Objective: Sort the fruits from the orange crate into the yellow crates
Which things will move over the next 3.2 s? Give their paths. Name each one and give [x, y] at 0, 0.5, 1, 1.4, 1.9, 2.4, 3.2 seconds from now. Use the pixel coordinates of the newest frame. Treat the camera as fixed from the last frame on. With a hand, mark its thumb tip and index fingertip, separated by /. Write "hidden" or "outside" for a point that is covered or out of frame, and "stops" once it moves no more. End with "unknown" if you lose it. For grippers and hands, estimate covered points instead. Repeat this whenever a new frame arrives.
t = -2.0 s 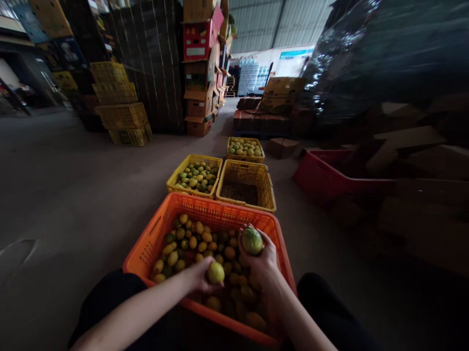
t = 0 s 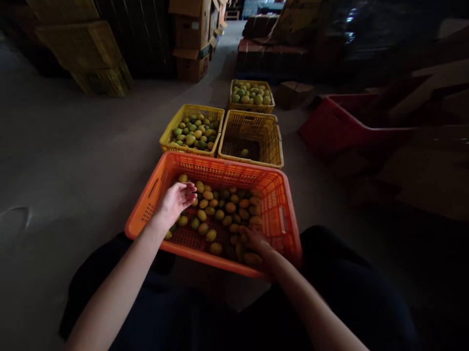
large yellow-green lemon: hidden hidden [256, 175] [271, 200] [246, 197] [255, 190] [262, 186]
oval yellow lemon: hidden hidden [234, 177] [245, 191] [219, 175] [230, 184] [236, 185]
left hand: [186, 188]/[191, 184] [182, 191]/[187, 187] [219, 182]/[226, 187] [241, 189]/[242, 199] [218, 179]/[219, 178] [235, 190]/[230, 184] [234, 196]/[244, 172]

